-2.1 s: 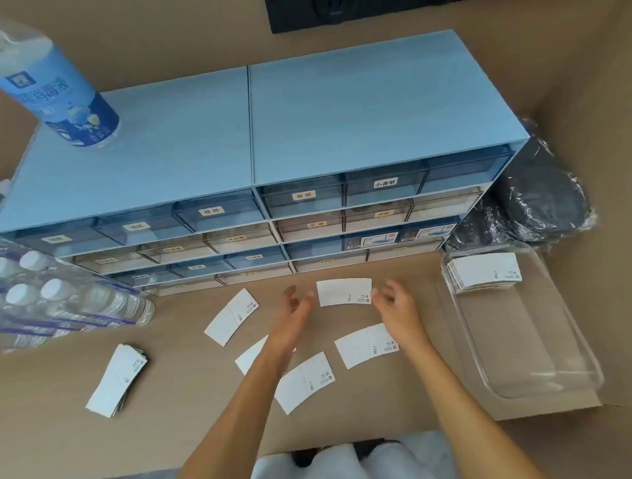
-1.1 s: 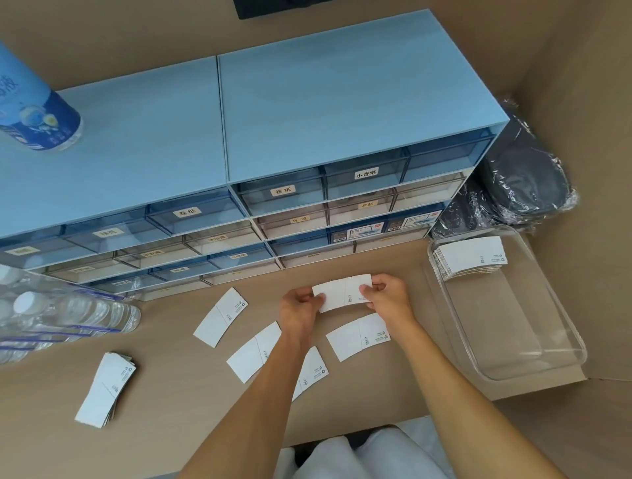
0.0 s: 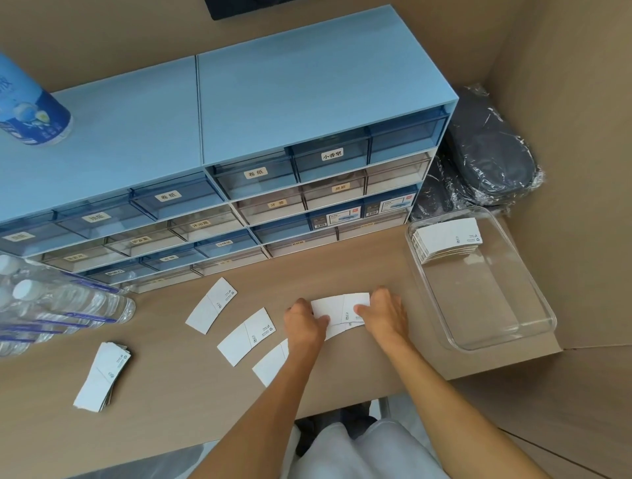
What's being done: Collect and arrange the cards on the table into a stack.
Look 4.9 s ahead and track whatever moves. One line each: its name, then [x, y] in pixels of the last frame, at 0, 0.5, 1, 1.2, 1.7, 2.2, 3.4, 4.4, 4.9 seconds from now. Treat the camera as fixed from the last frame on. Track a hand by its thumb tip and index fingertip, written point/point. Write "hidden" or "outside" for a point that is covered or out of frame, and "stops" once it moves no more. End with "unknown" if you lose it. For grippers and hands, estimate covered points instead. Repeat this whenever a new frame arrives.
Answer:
white curved card (top card of the stack): [341, 307] [334, 297] [281, 332] [278, 344] [281, 345] [278, 341] [243, 320] [211, 296] [208, 292]
white curved card: [339, 328] [333, 319] [286, 354] hidden hidden hidden hidden hidden hidden
left hand: [326, 318]/[313, 315] [315, 306]/[309, 312] [262, 346]/[258, 360] [258, 358]/[254, 371] [262, 359]/[256, 369] [260, 355]/[252, 364] [224, 335]/[217, 343] [196, 310]/[192, 324] [191, 304]/[181, 314]
right hand: [359, 306]/[371, 303] [353, 299]/[353, 301] [298, 327]/[308, 326] [293, 336]/[303, 332] [299, 337]/[307, 332] [294, 336]/[297, 341] [257, 316]/[266, 313] [220, 290]/[228, 290] [219, 287]/[230, 279]

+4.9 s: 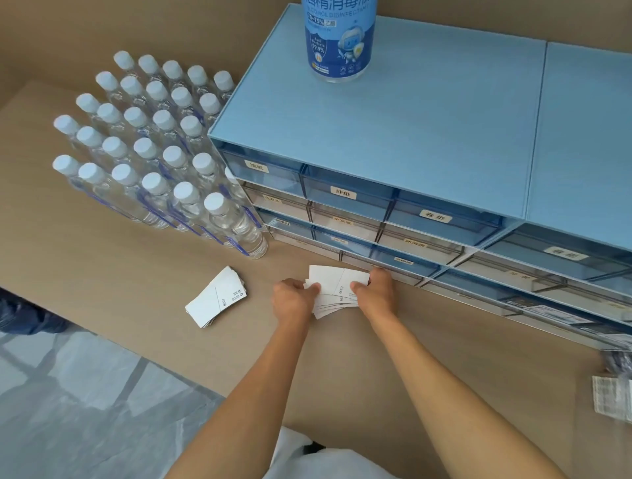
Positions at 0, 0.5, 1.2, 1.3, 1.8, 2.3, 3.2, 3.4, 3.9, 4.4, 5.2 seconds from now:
white curved card (top card of the stack): [338, 281] [353, 298] [427, 386] [430, 394] [422, 404] [423, 409] [423, 411] [421, 413] [420, 399] [422, 391] [421, 389]
left hand: [320, 284]/[308, 289] [331, 300]/[322, 300] [392, 378]/[398, 371] [394, 386]/[400, 379] [393, 397]/[402, 379] [409, 400]/[401, 382] [396, 381]/[407, 389] [396, 381]/[384, 357] [415, 400]/[402, 362] [403, 370]/[396, 349] [393, 366]/[397, 352]
right hand: [352, 283]/[362, 279] [367, 305]/[368, 306] [446, 401]/[457, 396] [447, 410]/[458, 405] [445, 421]/[455, 409] [446, 416]/[451, 405] [461, 410]/[460, 450] [459, 410]/[462, 450] [464, 405]/[445, 416] [458, 397]/[448, 394] [457, 393]/[454, 382]

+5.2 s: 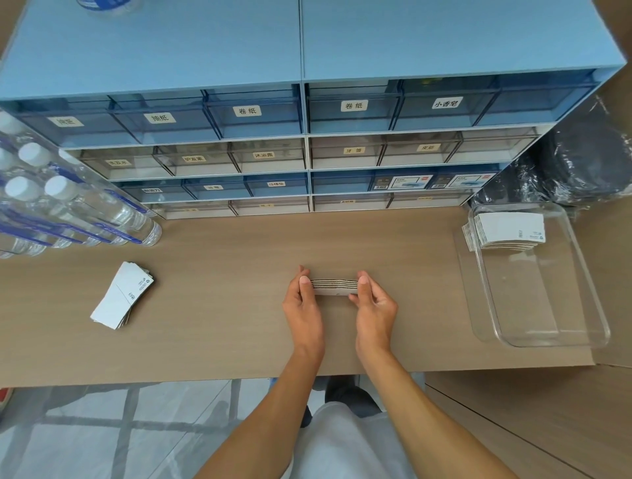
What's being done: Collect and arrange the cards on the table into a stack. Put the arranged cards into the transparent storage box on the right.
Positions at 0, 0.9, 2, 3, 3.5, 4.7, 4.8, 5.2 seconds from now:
white curved card (top card of the stack): [335, 289] [332, 290] [203, 306] [111, 295] [117, 294] [318, 273] [326, 274] [324, 277]
small pile of white cards: [122, 295] [122, 295] [122, 295] [122, 295] [130, 273] [332, 252] [338, 253] hidden
left hand: [303, 279]/[307, 269] [327, 292]/[319, 282] [191, 319]/[194, 318] [102, 306]/[95, 323] [99, 300]/[116, 315] [305, 272]/[303, 272] [315, 275]/[308, 271] [312, 290]/[304, 270]
right hand: [362, 279]/[362, 274] [363, 276]/[354, 276] [216, 290]/[216, 291] [117, 278]/[130, 276] [125, 284]/[130, 275] [334, 269]/[334, 266] [343, 273]/[347, 266] [341, 287]/[342, 265]

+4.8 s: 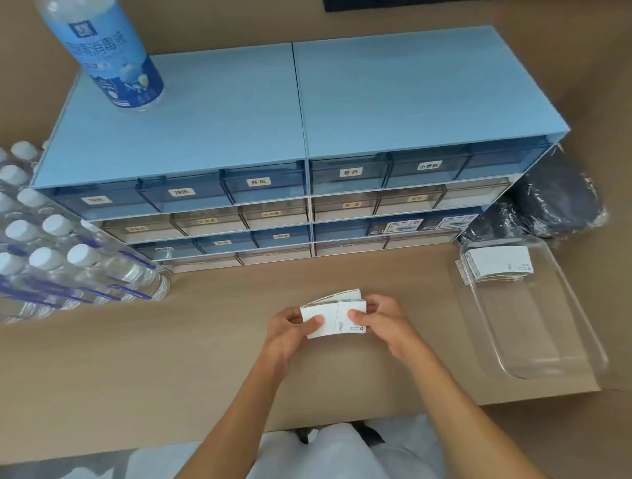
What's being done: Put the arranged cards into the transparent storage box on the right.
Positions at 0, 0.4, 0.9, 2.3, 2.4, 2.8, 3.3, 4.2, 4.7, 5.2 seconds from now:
left hand: [323, 320]/[316, 316] [321, 335]/[312, 316] [319, 340]/[309, 317] [302, 311]/[318, 313] [302, 310]/[317, 313] [305, 316]/[317, 315] [304, 314]/[316, 316] [307, 307]/[320, 308] [334, 309]/[321, 303] [345, 321]/[326, 304]
right hand: [350, 316]/[353, 308] [349, 330]/[348, 308] [342, 319]/[347, 308] [360, 309]/[348, 305] [358, 305]/[347, 305] [356, 298]/[346, 313] [356, 307]/[349, 311] [361, 295]/[349, 302] [361, 294]/[351, 303] [354, 284]/[348, 299]

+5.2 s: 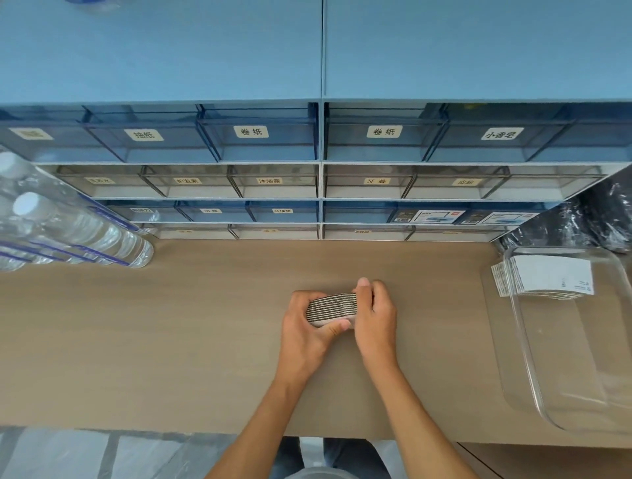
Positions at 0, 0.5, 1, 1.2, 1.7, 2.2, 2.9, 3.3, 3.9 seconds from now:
white curved card (top card of the stack): [332, 312] [360, 305] [397, 301] [421, 319] [551, 347] [605, 325] [545, 309] [547, 309] [550, 313]
left hand: [348, 323]/[328, 299] [365, 297]/[337, 287] [388, 308]/[386, 299] [409, 322]/[407, 313] [549, 350]/[533, 336] [620, 336]/[603, 328] [550, 310]/[545, 318] [561, 315]/[553, 322] [555, 313]/[563, 333]
right hand: [364, 280]/[355, 296] [370, 306]/[366, 295] [413, 308]/[408, 298] [436, 327]/[430, 316] [576, 365]/[543, 345] [623, 331]/[591, 325] [556, 309]/[539, 314] [549, 316]/[536, 319] [545, 320]/[540, 327]

